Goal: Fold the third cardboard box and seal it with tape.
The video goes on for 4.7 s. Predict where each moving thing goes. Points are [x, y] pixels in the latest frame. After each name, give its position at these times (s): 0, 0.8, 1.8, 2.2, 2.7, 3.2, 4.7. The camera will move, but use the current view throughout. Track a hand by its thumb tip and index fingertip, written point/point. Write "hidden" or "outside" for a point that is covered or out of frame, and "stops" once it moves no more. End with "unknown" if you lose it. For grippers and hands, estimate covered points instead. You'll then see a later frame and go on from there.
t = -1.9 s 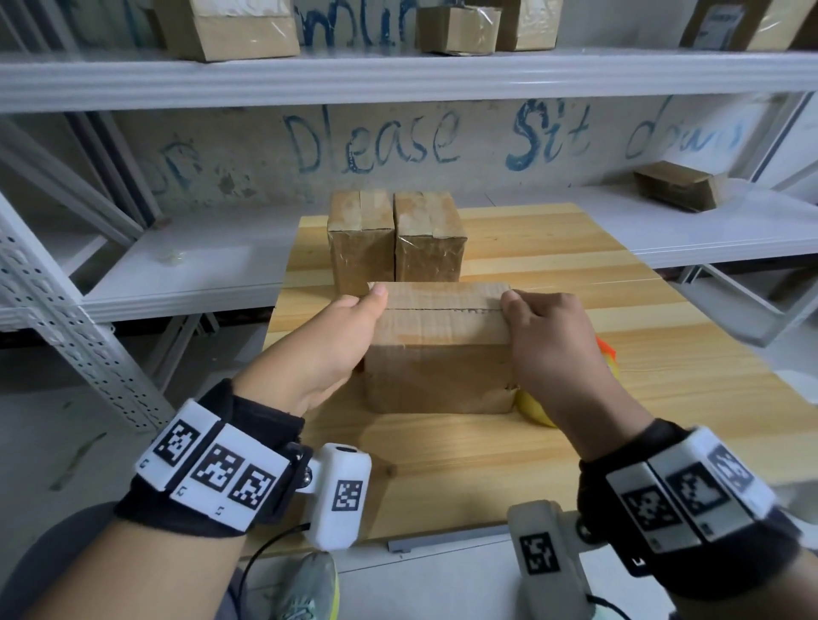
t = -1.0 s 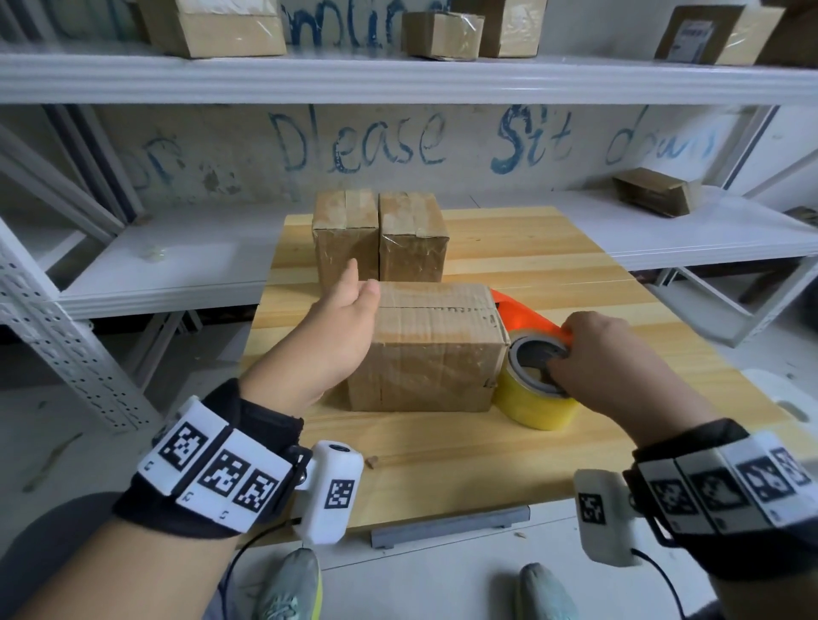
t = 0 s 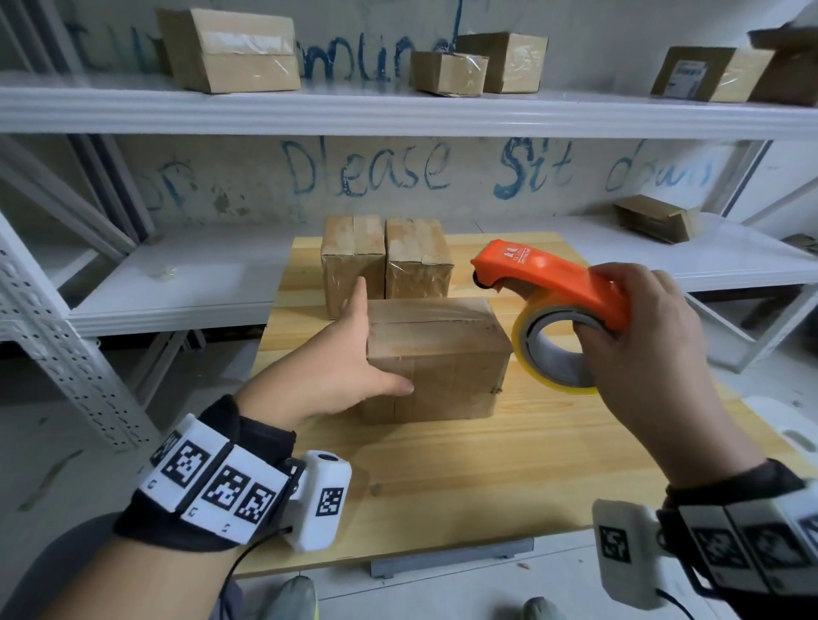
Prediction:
orange tape dispenser with yellowish tape roll: [557, 313] [554, 319] [539, 323] [539, 323] [528, 330] [537, 329] [527, 413]
left hand: [415, 391]/[361, 274] [394, 440]/[384, 307] [451, 407]/[418, 321] [434, 390]/[419, 303] [381, 312]/[412, 289] [410, 349]/[437, 329] [394, 311]/[367, 278]
right hand: [590, 323]/[595, 275] [591, 322]/[590, 278] [575, 331]/[568, 278] [573, 330]/[565, 277] [571, 345]/[557, 284] [577, 340]/[562, 282] [474, 311]/[486, 312]

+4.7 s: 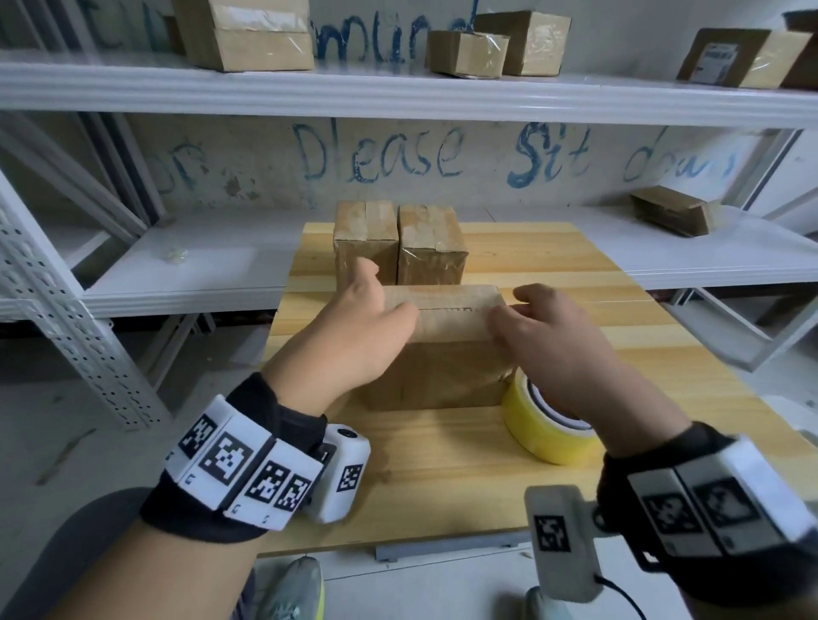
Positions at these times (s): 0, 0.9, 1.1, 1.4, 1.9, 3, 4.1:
brown cardboard box: [441, 346] [436, 350] [434, 354] [436, 355] [460, 358] [452, 355] [488, 343]
orange tape dispenser with yellowish tape roll: [550, 412] [550, 412] [550, 412] [550, 412] [576, 372] [598, 288] [636, 301]
left hand: [409, 297]/[381, 263] [395, 291]/[382, 301] [395, 290]/[388, 298] [401, 288]/[423, 290] [443, 386]/[447, 283] [419, 407]/[428, 306] [482, 387]/[474, 321]
right hand: [491, 299]/[502, 301] [496, 291]/[509, 338] [517, 301]/[511, 333] [567, 356]/[554, 303] [586, 358]/[615, 364] [630, 284]/[641, 270] [640, 320]/[663, 254]

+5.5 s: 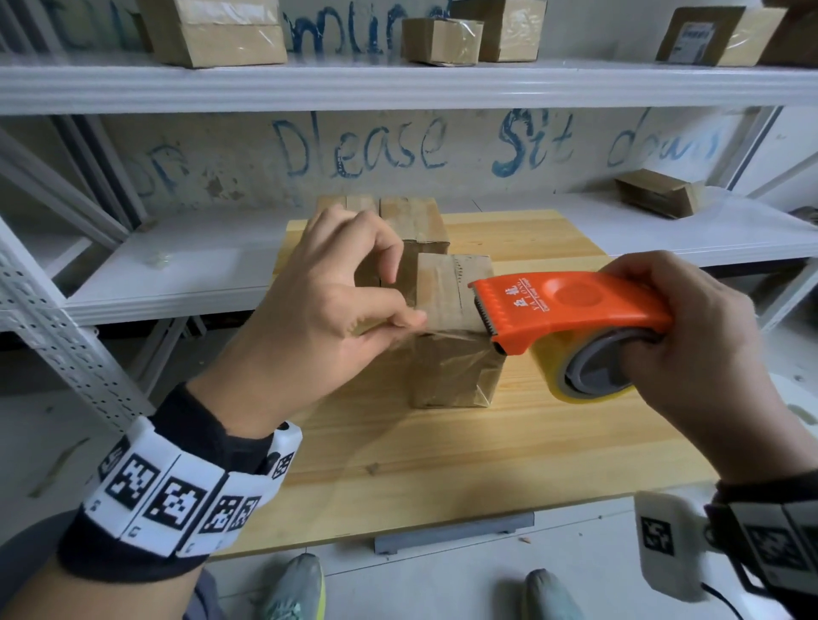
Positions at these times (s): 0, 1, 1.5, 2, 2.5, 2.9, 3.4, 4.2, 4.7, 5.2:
brown cardboard box: [456, 332] [456, 332] [456, 332] [456, 332] [456, 332] [456, 332] [439, 320] stops
orange tape dispenser with yellowish tape roll: [578, 326] [605, 339] [597, 347] [586, 350] [586, 349] [575, 351] [551, 360] [561, 366] [597, 364] [547, 348]
left hand: [419, 310]/[397, 320] [393, 332]/[392, 333] [409, 346]/[404, 354] [399, 355]/[403, 353] [370, 377]/[399, 351] [418, 372]/[419, 282] [413, 340]/[432, 314] [419, 359]/[429, 313] [424, 357]/[430, 311] [425, 353]/[428, 308]
right hand: [633, 354]/[605, 289] [662, 371]/[638, 305] [658, 374]/[631, 318] [641, 381]/[613, 323] [643, 377]/[613, 322] [627, 374]/[605, 326] [601, 386]/[571, 343] [616, 380]/[595, 353] [651, 379]/[627, 351] [587, 339]/[565, 310]

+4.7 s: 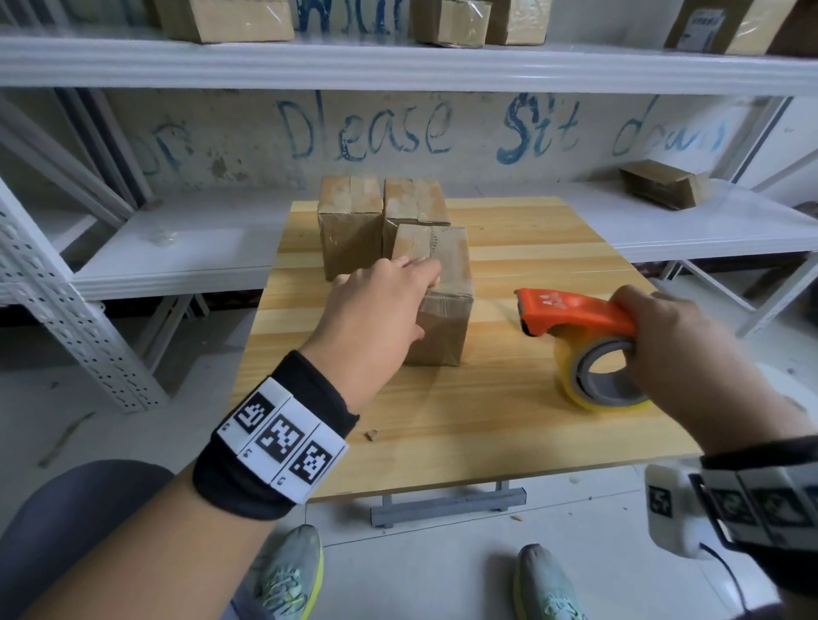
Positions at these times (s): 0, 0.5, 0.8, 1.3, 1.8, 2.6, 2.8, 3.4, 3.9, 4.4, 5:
brown cardboard box: [435, 294] [435, 294] [433, 292] [435, 289] [424, 283] [423, 285] [419, 284] [423, 284] stops
orange tape dispenser with yellowish tape roll: [591, 343] [543, 326] [540, 324] [511, 334] [527, 335] [498, 359] stops
left hand: [424, 331]/[430, 286] [425, 327]/[429, 283] [424, 322]/[425, 283] [412, 310]/[427, 279] [439, 345]/[427, 282] [426, 304]/[429, 270] [417, 306]/[434, 274] [386, 310]/[418, 283] [405, 319]/[413, 311] [415, 311]/[427, 260] [415, 309]/[426, 256]
right hand: [641, 356]/[619, 329] [581, 317]/[561, 289] [565, 301]/[520, 280] [518, 287]/[493, 281] [535, 333]/[563, 336] [479, 321]/[460, 323] [469, 319]/[451, 326] [457, 303]/[471, 283] [459, 307]/[466, 298] [462, 302]/[481, 313] [448, 322]/[483, 308]

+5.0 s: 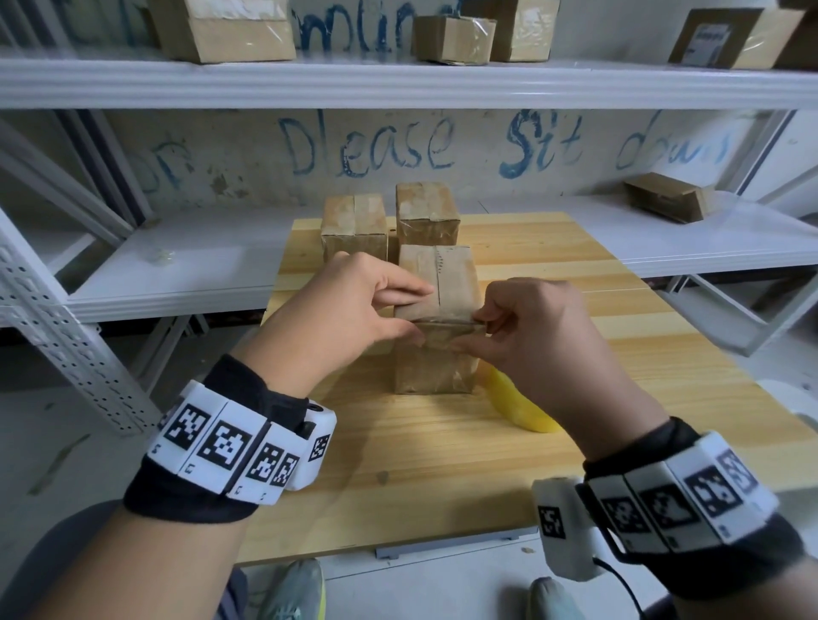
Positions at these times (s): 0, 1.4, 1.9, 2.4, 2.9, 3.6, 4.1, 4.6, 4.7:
brown cardboard box: [437, 320] [436, 324] [428, 332] [445, 332] [452, 342] [448, 329] [456, 329] stops
orange tape dispenser with yellowish tape roll: [514, 398] [533, 366] [542, 366] [555, 360] [538, 321] [544, 328] [543, 323] stops
left hand: [424, 340]/[436, 283] [388, 328]/[411, 284] [382, 326]/[430, 302] [463, 334]/[420, 309] [420, 335]/[458, 305] [425, 302]/[442, 298] [440, 260]/[450, 324] [429, 266]/[450, 322] [424, 269]/[448, 323]
right hand: [460, 354]/[498, 341] [544, 337]/[553, 304] [570, 348]/[573, 350] [569, 348]/[579, 343] [571, 345]/[557, 284] [558, 364]/[549, 288] [567, 357]/[554, 288] [571, 354]/[554, 283] [572, 352]/[554, 284]

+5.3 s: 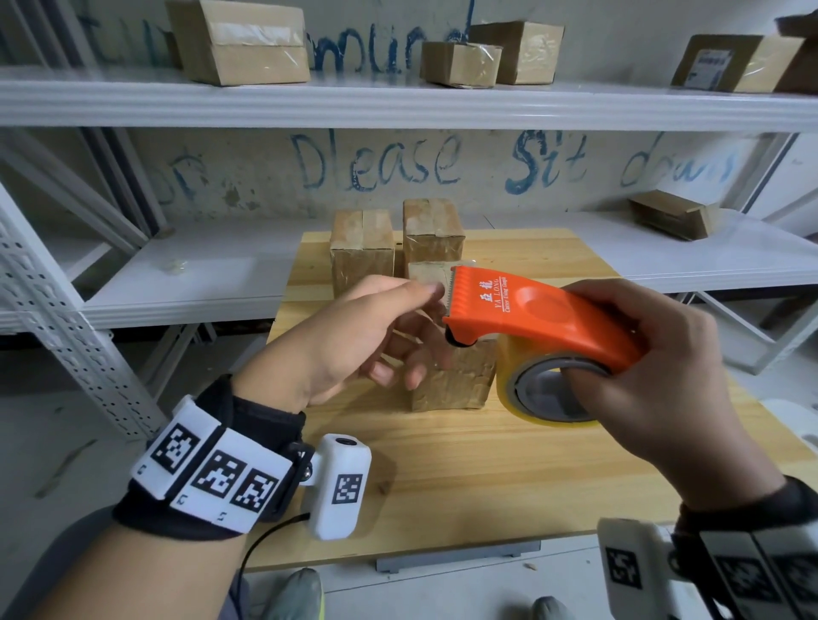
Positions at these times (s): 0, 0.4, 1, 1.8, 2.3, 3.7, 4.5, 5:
brown cardboard box: [451, 349] [451, 349] [451, 349] [451, 349] [451, 349] [451, 349] [442, 309] [457, 315]
orange tape dispenser with yellowish tape roll: [544, 339] [544, 341] [535, 336] [590, 341] [613, 358] [574, 374] [537, 384] [541, 384]
left hand: [431, 290]/[450, 330] [441, 314]/[437, 328] [432, 318]/[428, 314] [382, 305]/[376, 311] [378, 316]/[374, 325] [360, 354]/[377, 344] [415, 339]/[459, 314] [406, 323]/[446, 309]
right hand: [571, 369]/[555, 300] [567, 372]/[552, 301] [540, 369]/[543, 300] [620, 374]/[598, 300] [657, 381]/[612, 317] [610, 399]/[565, 341] [564, 403]/[542, 354] [584, 405]/[555, 369]

